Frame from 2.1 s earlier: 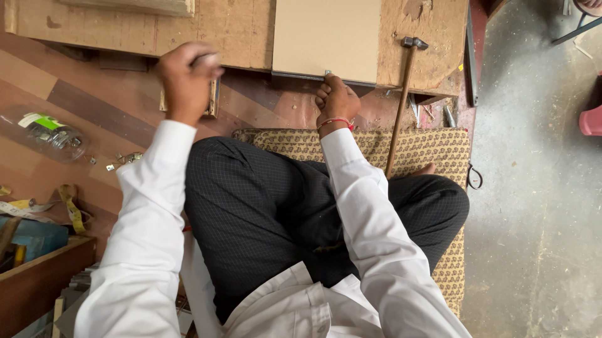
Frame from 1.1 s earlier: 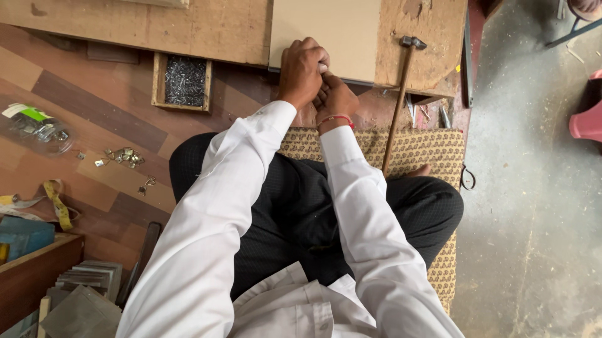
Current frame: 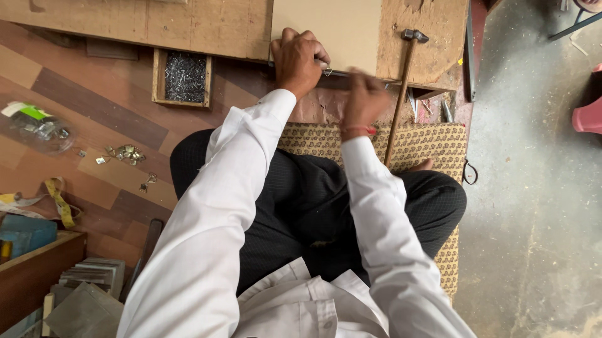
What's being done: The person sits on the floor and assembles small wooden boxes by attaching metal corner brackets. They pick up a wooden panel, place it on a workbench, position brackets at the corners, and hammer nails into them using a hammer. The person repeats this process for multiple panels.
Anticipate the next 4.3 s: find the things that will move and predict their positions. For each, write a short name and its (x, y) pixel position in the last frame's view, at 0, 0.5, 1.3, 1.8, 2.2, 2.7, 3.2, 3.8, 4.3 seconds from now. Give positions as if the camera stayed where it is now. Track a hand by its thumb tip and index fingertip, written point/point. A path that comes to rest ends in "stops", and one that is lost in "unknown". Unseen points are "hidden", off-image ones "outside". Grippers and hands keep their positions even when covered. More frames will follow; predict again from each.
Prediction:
wooden-handled hammer: (403, 91) (372, 96) (364, 99) (375, 117) (371, 117) (373, 117) (371, 116) (351, 108) (353, 99)
left hand: (324, 62)/(325, 66) (326, 62)/(324, 67) (324, 61)/(322, 64) (211, 48)/(209, 46) (183, 84)/(188, 86) (176, 54)/(184, 62) (167, 66)/(170, 63) (305, 69)/(310, 70) (316, 74)/(312, 79)
right hand: (357, 72)/(361, 71) (361, 139)/(372, 120) (354, 150)/(367, 127) (368, 138)/(370, 123) (358, 137)/(354, 135) (362, 135)/(356, 132) (361, 135)/(356, 131) (347, 152)/(359, 131) (347, 154)/(356, 131)

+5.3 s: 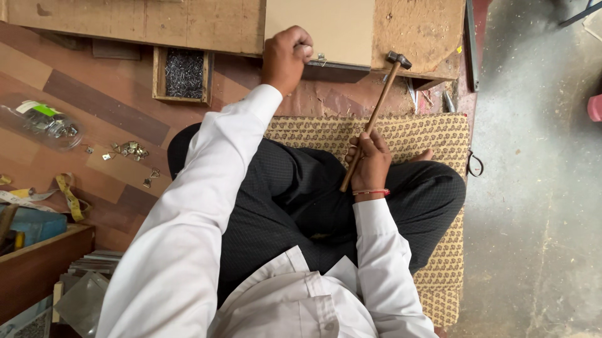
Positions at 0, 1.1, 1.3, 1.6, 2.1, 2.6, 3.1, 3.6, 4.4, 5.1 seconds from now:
wooden-handled hammer: (376, 113) (376, 108) (376, 108) (376, 108) (376, 108) (376, 108) (376, 108) (367, 98) (362, 89) (363, 94)
left hand: (306, 47)/(309, 48) (314, 39)/(315, 39) (318, 40)/(318, 35) (317, 48)/(320, 48) (317, 55)/(320, 56) (318, 56)/(321, 57) (319, 55)/(323, 60) (322, 55)/(324, 59) (323, 55)/(323, 58) (322, 51)/(326, 54)
right hand: (364, 135)/(366, 124) (325, 63)/(321, 68) (326, 66)/(321, 69) (326, 65)/(322, 68) (326, 66)/(323, 71) (325, 65)/(321, 71) (331, 73)/(331, 72) (356, 140)/(364, 123) (358, 143)/(365, 121) (359, 141)/(368, 119)

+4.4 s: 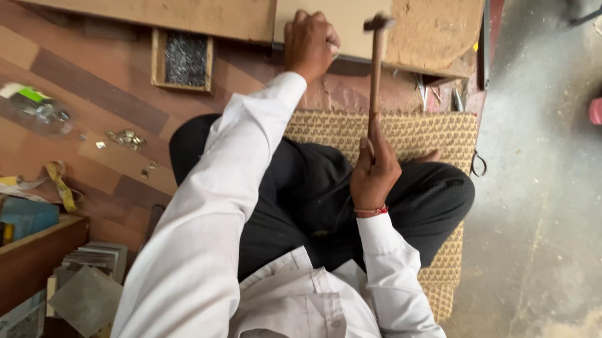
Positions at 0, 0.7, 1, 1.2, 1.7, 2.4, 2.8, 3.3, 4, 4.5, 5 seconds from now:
wooden-handled hammer: (375, 84) (375, 90) (387, 73) (373, 82) (351, 97) (363, 100) (371, 89) (360, 94) (399, 107) (397, 112) (378, 98)
tan wooden panel: (334, 17) (334, 17) (334, 17) (334, 17) (334, 17) (334, 17) (335, 22) (337, 15) (337, 12) outside (326, 13)
left hand: (333, 45)/(334, 48) (333, 40)/(337, 44) (322, 38)/(331, 29) (321, 40)/(331, 33) (325, 42)/(332, 37) (325, 46)/(321, 62) (327, 43)/(324, 60) (328, 44)/(325, 62) (328, 46)/(328, 61) (335, 25)/(339, 12) (302, 52)/(275, 54)
right hand: (366, 140)/(376, 119) (368, 138)/(379, 116) (371, 132)/(384, 111) (365, 133)/(377, 114) (355, 136)/(363, 114) (360, 145)/(372, 122) (363, 144)/(373, 123) (358, 144)/(367, 123) (387, 136)/(401, 115) (384, 131)/(399, 114) (363, 137)/(380, 112)

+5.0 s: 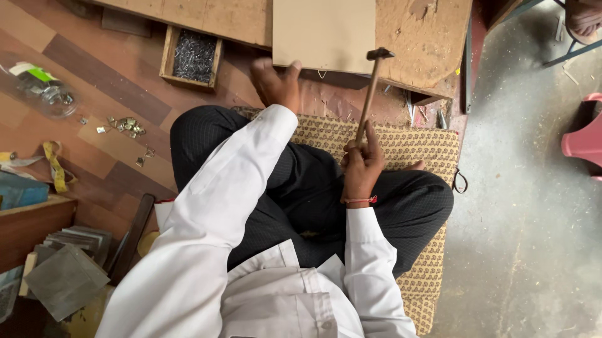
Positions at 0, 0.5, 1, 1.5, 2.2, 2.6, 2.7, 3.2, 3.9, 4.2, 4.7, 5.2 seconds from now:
wooden-handled hammer: (367, 108) (343, 109) (325, 104) (338, 89) (346, 93) (360, 82) (365, 92) (366, 80) (358, 84) (364, 82) (364, 84) (407, 86)
tan wooden panel: (324, 28) (328, 31) (329, 32) (330, 35) (333, 27) (334, 19) (334, 22) (333, 26) (331, 31) (330, 27) (329, 29) (329, 10)
left hand: (300, 62)/(275, 62) (308, 53)/(302, 61) (317, 50)/(276, 49) (316, 51)/(273, 49) (315, 49)/(273, 45) (314, 49)/(276, 46) (313, 50)/(271, 46) (312, 50)/(267, 45) (311, 50)/(263, 47) (312, 50)/(264, 47) (310, 48)/(264, 45) (296, 42)/(278, 46)
right hand: (352, 143)/(368, 122) (347, 145)/(360, 123) (346, 146)/(355, 125) (352, 144)/(359, 123) (397, 118)/(402, 111) (396, 105)/(402, 98) (396, 108)/(402, 101) (399, 108)/(401, 103) (391, 110)/(397, 108) (393, 111)/(398, 110) (392, 110)/(400, 112) (406, 102)/(400, 106)

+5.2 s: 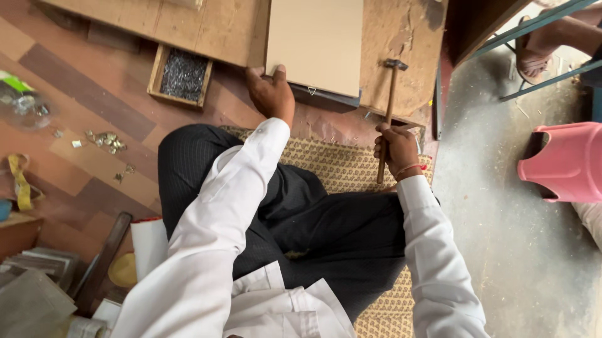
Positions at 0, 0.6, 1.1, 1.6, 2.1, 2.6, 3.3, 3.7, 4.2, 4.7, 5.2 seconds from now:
wooden-handled hammer: (388, 115) (392, 91) stops
tan wooden panel: (315, 39) (357, 65) outside hidden hidden hidden hidden hidden hidden hidden hidden
tan wooden panel: hidden outside outside outside outside outside outside (331, 3) (332, 40) (329, 41) (323, 47)
left hand: (283, 66)/(265, 69) (288, 57)/(290, 57) (255, 48)/(273, 61) (280, 55)/(286, 64) (240, 10)/(213, 5) outside outside (273, 37)/(286, 23) (274, 83)/(276, 64) (275, 82)/(274, 65) (292, 99)/(272, 70)
right hand: (385, 127)/(379, 130) (406, 114)/(385, 102) outside outside (378, 137)/(387, 117) (376, 117)/(390, 110) (377, 112)/(386, 103) (375, 114)/(385, 106) (349, 105)/(356, 93) (349, 101)/(351, 97) (359, 101)/(368, 95)

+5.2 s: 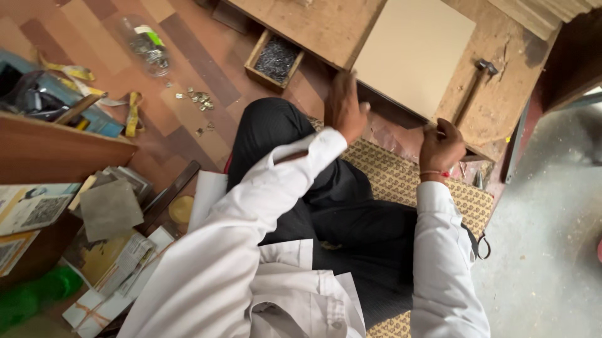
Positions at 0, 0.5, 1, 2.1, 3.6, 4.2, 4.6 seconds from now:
small metal hanger bracket: hidden hidden hidden (282, 130) (393, 104) stops
left hand: (365, 107)/(355, 77) (327, 208)/(336, 189) (197, 127)/(193, 117) (270, 119)/(274, 118) (269, 81)/(272, 77) (272, 74)/(274, 76) (270, 61)/(272, 61)
right hand: (429, 124)/(439, 120) (354, 186)/(362, 176) (339, 198)/(350, 188) (342, 185)/(345, 176) (398, 107)/(392, 108) (394, 105)/(389, 107) (393, 104)/(388, 106)

